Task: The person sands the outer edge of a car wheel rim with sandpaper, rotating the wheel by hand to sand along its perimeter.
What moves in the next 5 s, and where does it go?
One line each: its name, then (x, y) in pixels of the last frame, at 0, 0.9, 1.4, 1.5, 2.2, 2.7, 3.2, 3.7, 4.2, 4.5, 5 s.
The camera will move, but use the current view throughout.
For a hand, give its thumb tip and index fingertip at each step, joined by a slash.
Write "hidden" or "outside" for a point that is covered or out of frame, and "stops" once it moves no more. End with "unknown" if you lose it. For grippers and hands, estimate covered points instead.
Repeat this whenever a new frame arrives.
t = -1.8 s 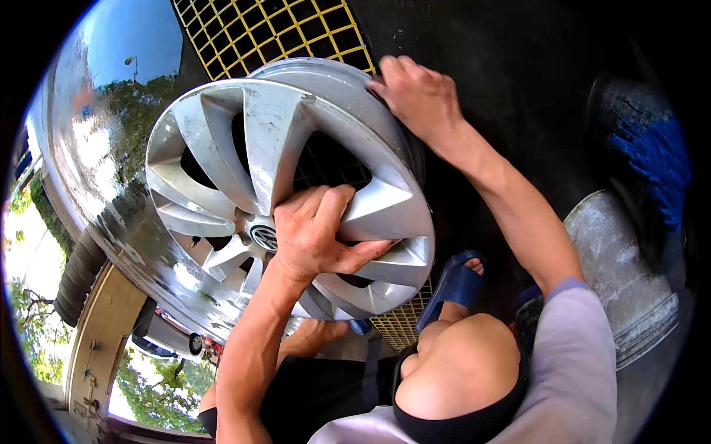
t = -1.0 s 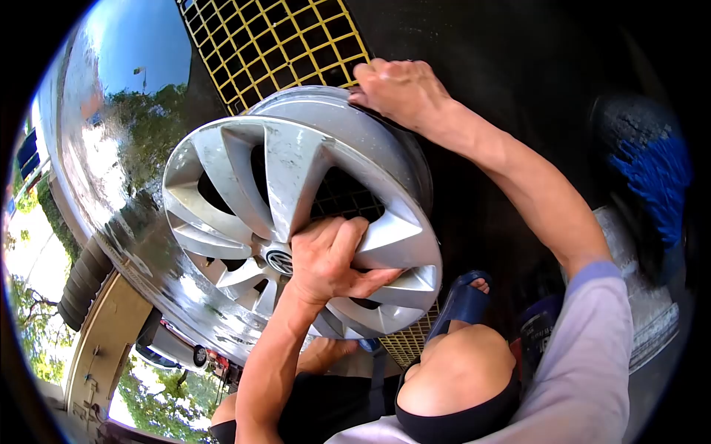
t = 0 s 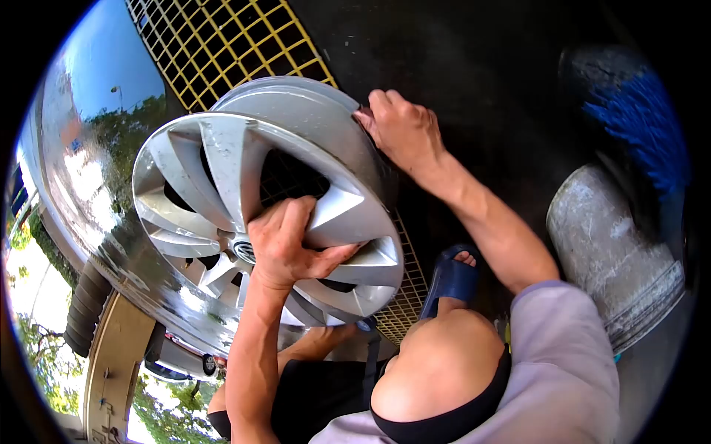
silver alloy wheel rim: (272, 205) (326, 233) (323, 229) (317, 229) (320, 232) (322, 233) (305, 229) (314, 228) (303, 231) (294, 232) (290, 227)
reddish-brown sandpaper: (362, 112) (389, 144) (391, 145) (385, 131) (392, 148) (384, 127) (396, 136) (360, 98) (352, 104) (350, 95) (392, 128)
right hand: (359, 117)/(378, 110) (387, 139)/(405, 141) (382, 144)/(404, 147) (377, 134)/(399, 137) (387, 152)/(407, 152) (375, 129)/(398, 132) (388, 131)/(407, 136) (359, 92)/(379, 95) (351, 106)/(373, 103) (346, 95)/(366, 92) (382, 123)/(402, 127)

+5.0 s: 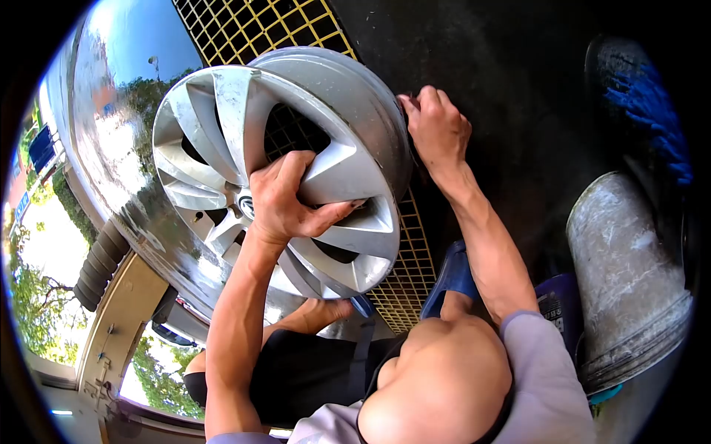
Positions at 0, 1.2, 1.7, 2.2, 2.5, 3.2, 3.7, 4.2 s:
silver alloy wheel rim: (282, 173) (332, 195) (346, 220) (366, 266) (383, 298) stops
reddish-brown sandpaper: (408, 102) (422, 124) (430, 244) (439, 243) (488, 214) (528, 288) (524, 321) (514, 276)
left hand: (353, 199)/(316, 161) (348, 193)/(319, 155) (350, 192)/(326, 155) (366, 197)/(326, 161) (358, 203)/(323, 162) (464, 279)/(507, 286) (498, 290)/(541, 299) (475, 280)/(532, 227)
right hand: (398, 96)/(419, 102) (429, 105)/(440, 90) (433, 221)/(425, 207) (459, 204)/(457, 196) (531, 180)/(528, 164) (556, 275)/(573, 269) (571, 294)/(513, 220) (503, 307)/(503, 267)

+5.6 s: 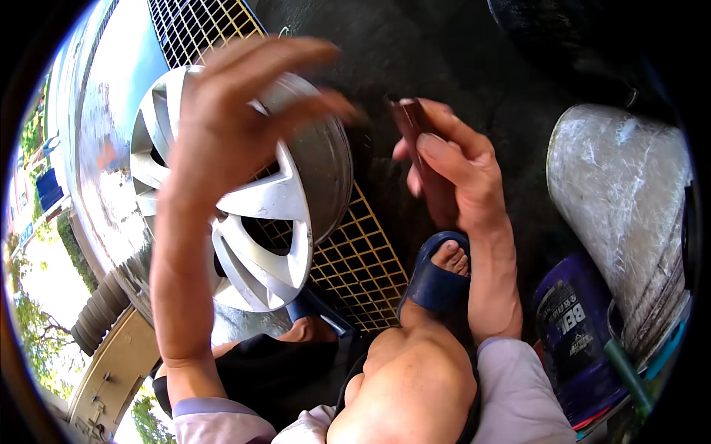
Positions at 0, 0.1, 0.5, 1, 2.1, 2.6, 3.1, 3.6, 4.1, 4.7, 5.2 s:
silver alloy wheel rim: (247, 194) (247, 194) (241, 178) (240, 174) (239, 176) (240, 178) (242, 181) stops
reddish-brown sandpaper: (424, 161) (389, 115) (341, 100) (336, 96) (335, 98) (347, 109) (333, 90) (348, 115) (332, 90) (355, 129) (352, 121)
left hand: (315, 100)/(331, 54) (201, 38)/(194, 21) (164, 59)/(176, 65) (162, 65)/(174, 68) stops
right hand: (430, 139)/(406, 109) (388, 125)/(380, 93) (341, 121)/(328, 102) (345, 119)/(322, 98) (334, 117)/(322, 96) (347, 134)/(335, 112) (338, 121)/(320, 94) (344, 142)/(335, 118) (329, 122)/(321, 103) (356, 158)/(342, 129) (344, 144)/(338, 121)

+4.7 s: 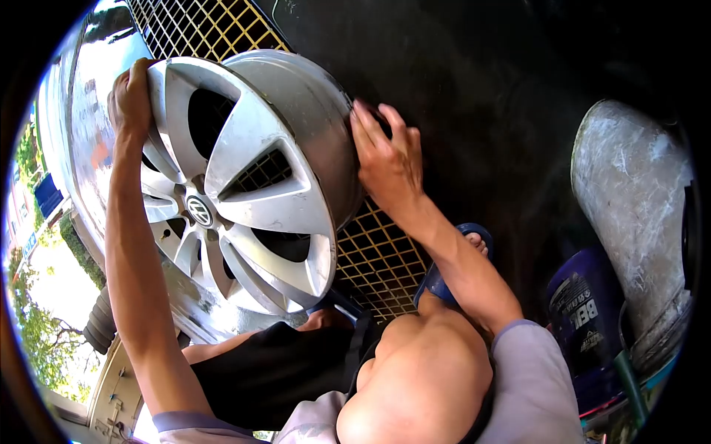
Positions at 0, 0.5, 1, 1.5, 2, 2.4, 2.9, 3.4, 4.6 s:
reddish-brown sandpaper: (372, 115) (368, 107) (377, 135) (368, 105) (371, 117) (359, 93) (352, 82) (378, 138) (378, 141)
right hand: (374, 147)/(357, 116) (360, 133)/(352, 107) (367, 162)/(362, 135) (360, 132)/(355, 110) (364, 144)/(359, 119) (359, 124)/(347, 98) (352, 113)/(342, 89) (371, 166)/(364, 140) (372, 172)/(364, 139)

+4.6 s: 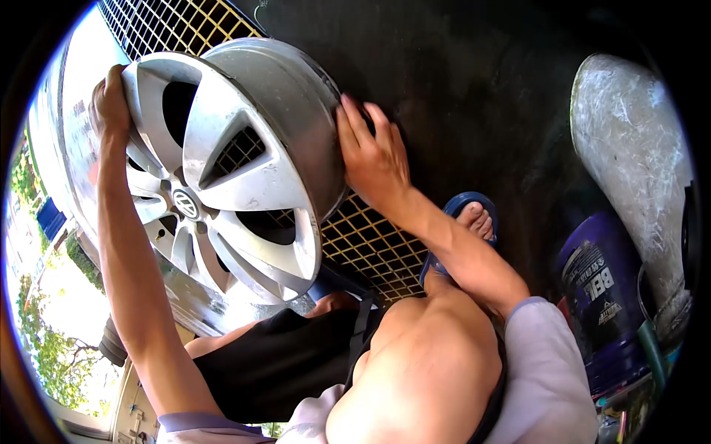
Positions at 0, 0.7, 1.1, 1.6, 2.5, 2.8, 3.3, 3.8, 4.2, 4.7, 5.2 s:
reddish-brown sandpaper: (360, 112) (362, 118) (348, 90) (330, 65) (286, 12) outside hidden (111, 29) (105, 43) (112, 30) (109, 33)
right hand: (357, 145)/(344, 111) (356, 149)/(346, 123) (347, 121)/(336, 94) (332, 96)/(319, 70) (294, 34)/(282, 18) outside unknown

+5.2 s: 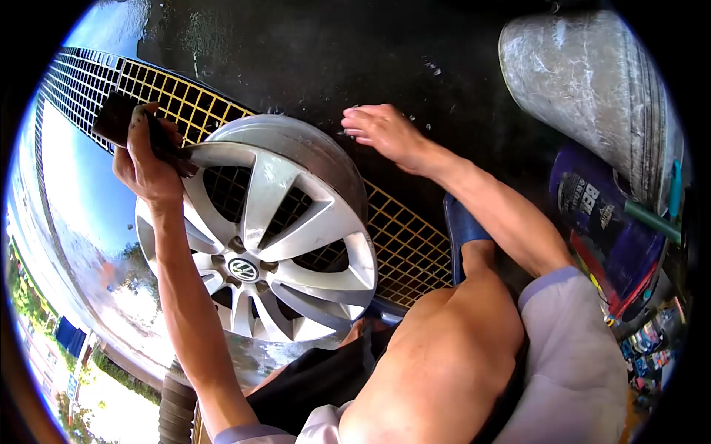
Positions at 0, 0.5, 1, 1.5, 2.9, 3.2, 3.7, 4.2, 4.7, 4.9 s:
silver alloy wheel rim: (261, 231) (261, 231) (261, 231) (261, 231) (247, 227) (247, 218) (250, 221) stops
reddish-brown sandpaper: (139, 131) (147, 126) (144, 127) (344, 95) (371, 209) (627, 226) (676, 159) (674, 171) (670, 198) (379, 140)
left hand: (136, 115)/(156, 104) (140, 107)/(160, 102) (139, 105)/(156, 103) (351, 117)/(307, 88) (168, 215)/(177, 234) (165, 221)/(166, 246) (165, 100)/(170, 120) (163, 102)/(167, 120) (163, 106)/(167, 125) (161, 108)/(167, 125)
right hand: (347, 114)/(340, 116) (307, 168)/(294, 140) (357, 161)/(360, 162) (379, 93)/(320, 92) (349, 210)/(344, 178) (644, 177)/(631, 120) (461, 187)/(467, 183) (463, 194)/(474, 174) (602, 143)/(568, 108) (340, 105)/(348, 88)

